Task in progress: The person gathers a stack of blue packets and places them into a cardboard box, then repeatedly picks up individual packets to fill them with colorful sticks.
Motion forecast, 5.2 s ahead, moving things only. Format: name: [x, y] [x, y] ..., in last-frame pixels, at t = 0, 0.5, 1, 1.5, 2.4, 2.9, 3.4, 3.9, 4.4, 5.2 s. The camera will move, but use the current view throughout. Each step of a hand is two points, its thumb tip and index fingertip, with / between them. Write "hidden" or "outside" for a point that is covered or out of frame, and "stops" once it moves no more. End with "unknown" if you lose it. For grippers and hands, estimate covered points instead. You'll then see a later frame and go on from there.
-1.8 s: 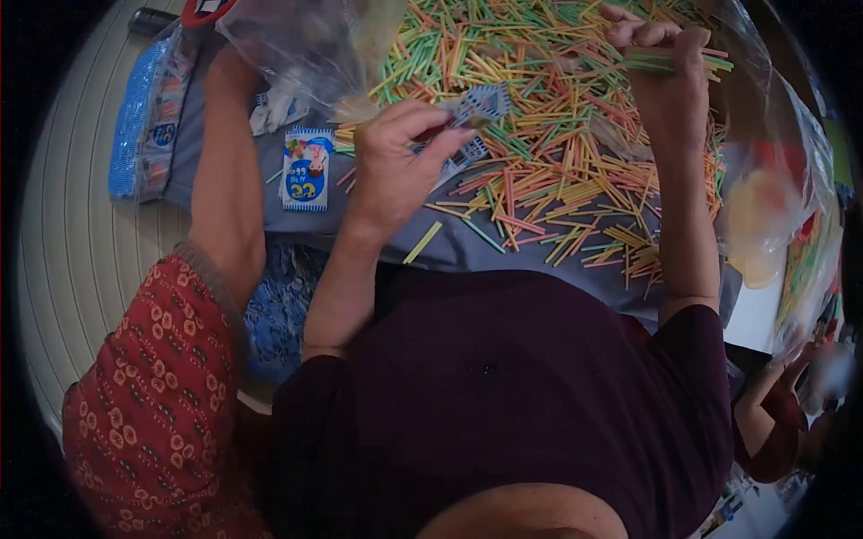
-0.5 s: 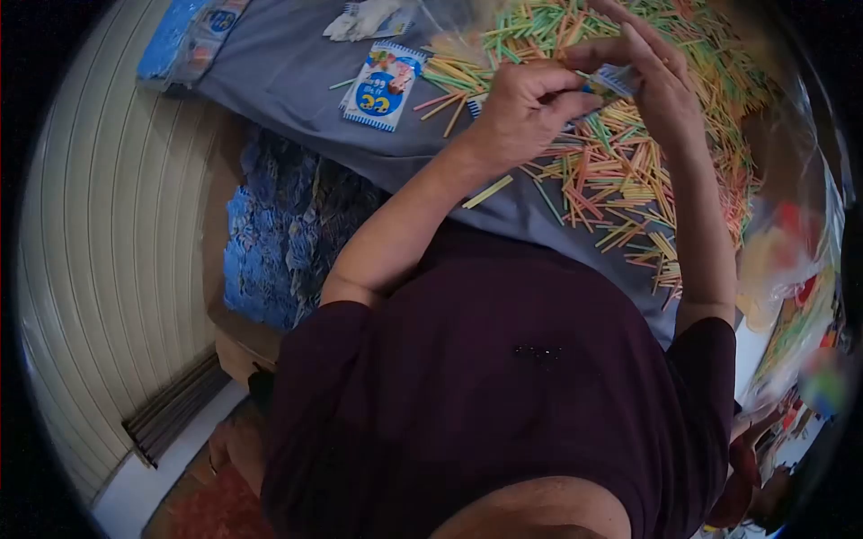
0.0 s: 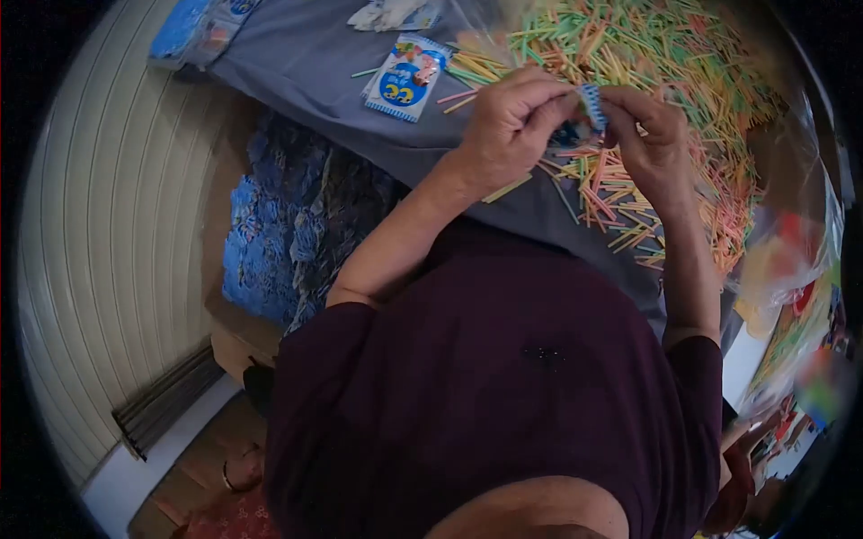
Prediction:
blue and white candy packet: [583, 110] [426, 65] [415, 79] stops
blue and white candy packet: [552, 118] [552, 118] [552, 118] [552, 118] [552, 118] [549, 118] [565, 109] [633, 86] [609, 66] [630, 80]
bunch of colorful sticks: hidden hidden hidden hidden [654, 126] [725, 106] [722, 109] [703, 77] [751, 95] [756, 100]
left hand: [567, 106]/[573, 98] [415, 57]/[409, 51] [544, 148]/[557, 129] [553, 137]/[560, 124] [547, 137]/[553, 133] [537, 134]/[545, 128] [562, 114]/[554, 102] [630, 103]/[624, 91] [606, 84]/[600, 73] [621, 95]/[614, 84]
right hand: [598, 101]/[587, 97] [596, 200]/[592, 185] [644, 194]/[655, 141] [656, 165]/[651, 142] [674, 141]/[655, 107] [704, 99]/[699, 82] [711, 88]/[695, 87] [688, 62]/[668, 64] [726, 66]/[705, 62] [746, 73]/[710, 44]

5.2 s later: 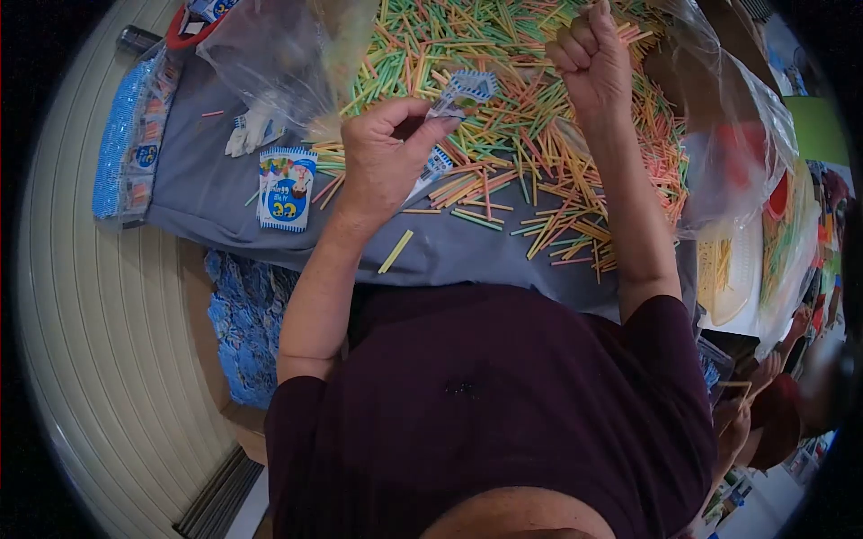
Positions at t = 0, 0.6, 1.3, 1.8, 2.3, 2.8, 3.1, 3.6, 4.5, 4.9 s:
blue and white candy packet: [460, 96] [485, 83] [539, 54] [481, 98] [287, 181] [284, 189] stops
bunch of colorful sticks: [614, 30] [557, 36] [575, 19] hidden hidden hidden hidden hidden hidden hidden
bunch of colorful sticks: hidden hidden hidden hidden hidden hidden hidden [631, 42] [605, 65] [617, 66]
left hand: [448, 122]/[439, 113] [479, 107]/[468, 96] [549, 51]/[551, 38] [466, 116]/[465, 109] [282, 170]/[265, 155] [413, 197]/[415, 176] [409, 192]/[417, 172] [418, 190]/[421, 182] [394, 191]/[404, 170] [393, 189]/[400, 175]
right hand: [587, 6]/outside [543, 11]/[478, 8] outside [482, 109]/[474, 95] [597, 73]/[599, 52] [581, 63]/[580, 49] [596, 60]/[592, 42] [596, 44]/[605, 58] [571, 63]/[568, 53] [593, 55]/[576, 55]

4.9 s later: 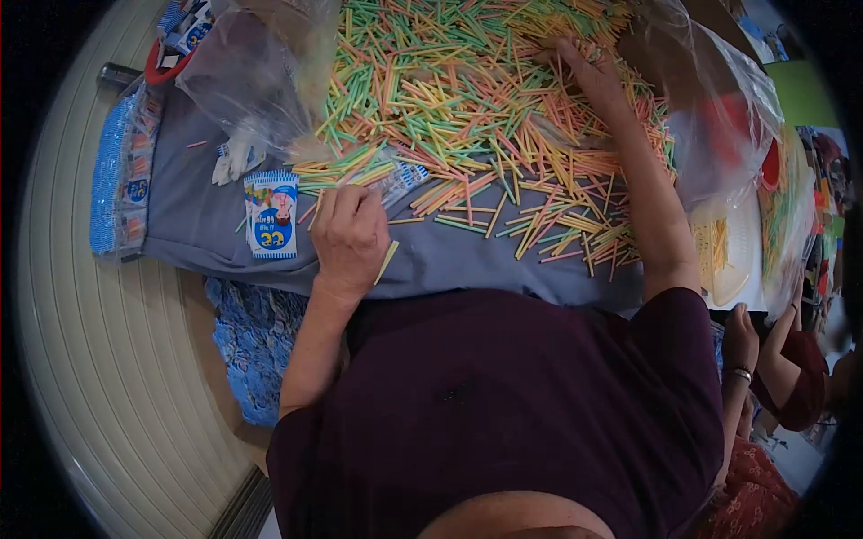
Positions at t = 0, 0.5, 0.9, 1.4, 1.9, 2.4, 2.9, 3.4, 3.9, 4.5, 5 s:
blue and white candy packet: [391, 182] [371, 162] [401, 111] [394, 101] [381, 85] [372, 103] [287, 208] [273, 215] stops
bunch of colorful sticks: [588, 53] [621, 37] [482, 27] [417, 65] hidden hidden hidden hidden hidden hidden hidden
left hand: [374, 203]/[379, 188] [362, 181]/[354, 171] [400, 134]/[389, 124] [403, 109]/[402, 92] [368, 94]/[376, 69] [349, 110]/[357, 87] [281, 214]/[272, 202] [375, 213]/[373, 185] [382, 210]/[382, 180] [381, 201]/[381, 194] [383, 204]/[383, 194]
right hand: [562, 45]/[546, 46] [587, 28]/[562, 22] [469, 28]/[427, 40] [366, 84]/[345, 78] [421, 28]/[379, 9] [379, 62]/[339, 6] [355, 202]/[308, 159] [633, 86]/[643, 79] [598, 99]/[624, 95] [570, 85]/[554, 36] [565, 85]/[530, 37]

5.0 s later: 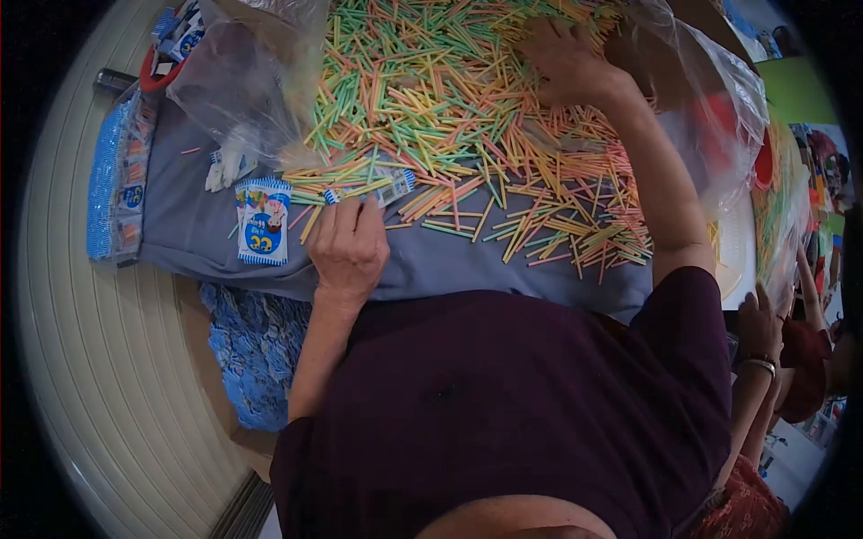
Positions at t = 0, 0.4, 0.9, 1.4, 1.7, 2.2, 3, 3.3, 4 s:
blue and white candy packet: [374, 190] [374, 190] [374, 190] [374, 190] [378, 185] [379, 187] [462, 89] [490, 84] [449, 92]
bunch of colorful sticks: hidden hidden hidden [556, 43] [575, 35] [553, 57] [616, 33] [566, 39] hidden
left hand: [370, 210]/[371, 200] [377, 209]/[377, 200] [372, 212]/[371, 204] [365, 204]/[367, 195] [364, 209]/[364, 199] [360, 203]/[356, 191] [446, 123]/[440, 110] [472, 108]/[469, 96] [453, 124]/[458, 96]
right hand: [552, 88]/[517, 41] [552, 93]/[535, 68] [527, 104]/[526, 86] [540, 70]/[535, 48] [550, 37]/[542, 35] [511, 62]/[516, 51] [576, 42]/[557, 27] [523, 42]/[491, 36] [443, 52]/[413, 46]

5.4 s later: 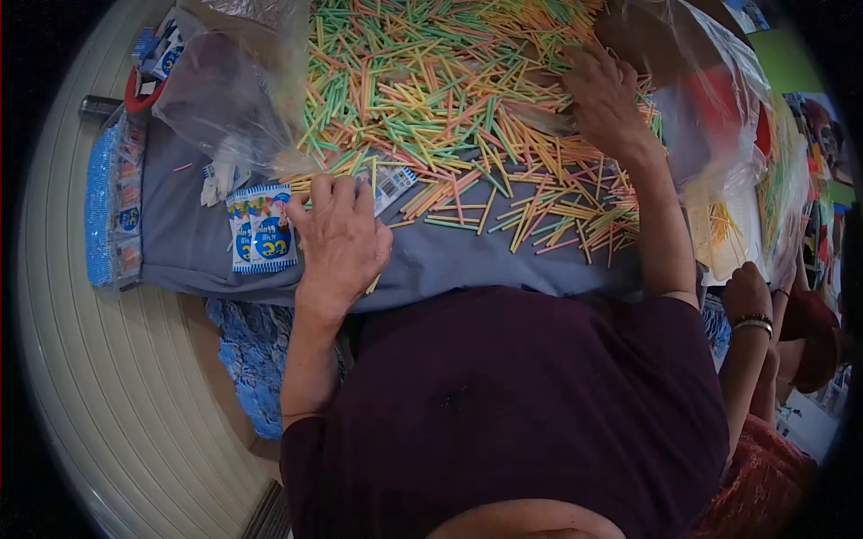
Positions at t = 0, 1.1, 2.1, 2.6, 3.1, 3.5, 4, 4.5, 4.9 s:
blue and white candy packet: [387, 187] [387, 187] [387, 187] [398, 130] [469, 74] [488, 58] [478, 59] [464, 73] [329, 228]
bunch of colorful sticks: hidden [536, 49] [544, 45] [587, 32] [559, 47] [545, 37] [528, 25] hidden hidden
left hand: [374, 227]/[367, 183] [372, 206]/[374, 194] [377, 210]/[379, 210] [385, 160]/[374, 148] [459, 92]/[455, 77] [474, 85]/[472, 72] [472, 75]/[472, 59] [436, 82]/[447, 72] [294, 216]/[297, 212]
right hand: [584, 98]/[565, 77] [507, 54]/[500, 27] [511, 33]/[505, 24] [608, 1]/outside [529, 18]/[433, 38] unknown

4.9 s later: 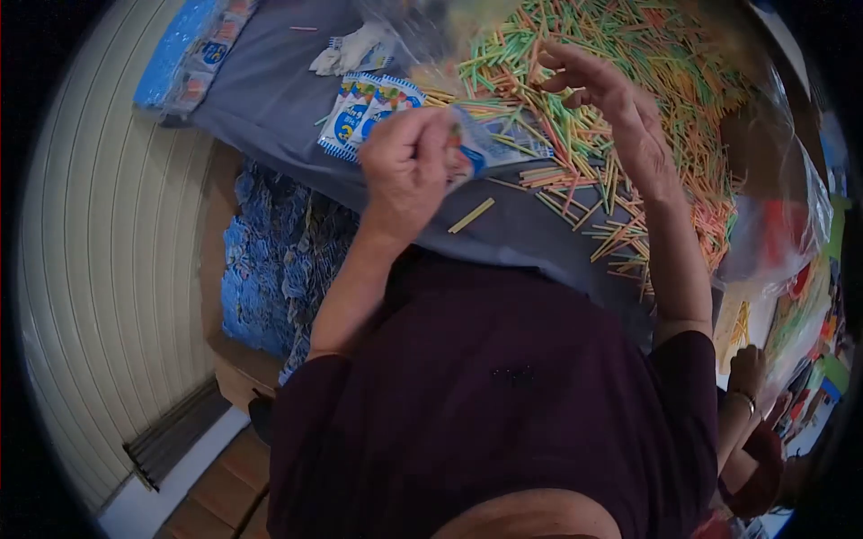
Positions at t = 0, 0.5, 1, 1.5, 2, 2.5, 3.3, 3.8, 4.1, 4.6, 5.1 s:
blue and white candy packet: [456, 152] [378, 104] [370, 126] stops
blue and white candy packet: [510, 143] [510, 143] [510, 143] [510, 143] [510, 143] [510, 143] [520, 153] [581, 121] [606, 110] [644, 99] [631, 100]
bunch of colorful sticks: hidden hidden hidden hidden [737, 213] [702, 107] [728, 122] [727, 113] [711, 104] hidden hidden
left hand: [439, 121]/[440, 120] [369, 86]/[363, 84] [504, 164]/[510, 144] [502, 162]/[502, 159] [510, 157]/[513, 149] [501, 168]/[510, 154] [492, 175]/[506, 163] [556, 133]/[551, 124] [583, 123]/[581, 112] [623, 113]/[624, 97] [612, 107]/[619, 97]
right hand: [617, 96]/[550, 48] [683, 116]/[688, 99] [691, 162]/[700, 130] [675, 225]/[681, 197] [726, 208]/[727, 205] [671, 82]/[660, 86] [707, 82]/[682, 87] [701, 85]/[663, 87] [689, 71]/[640, 71] [711, 46]/[632, 15] [668, 99]/[679, 51]

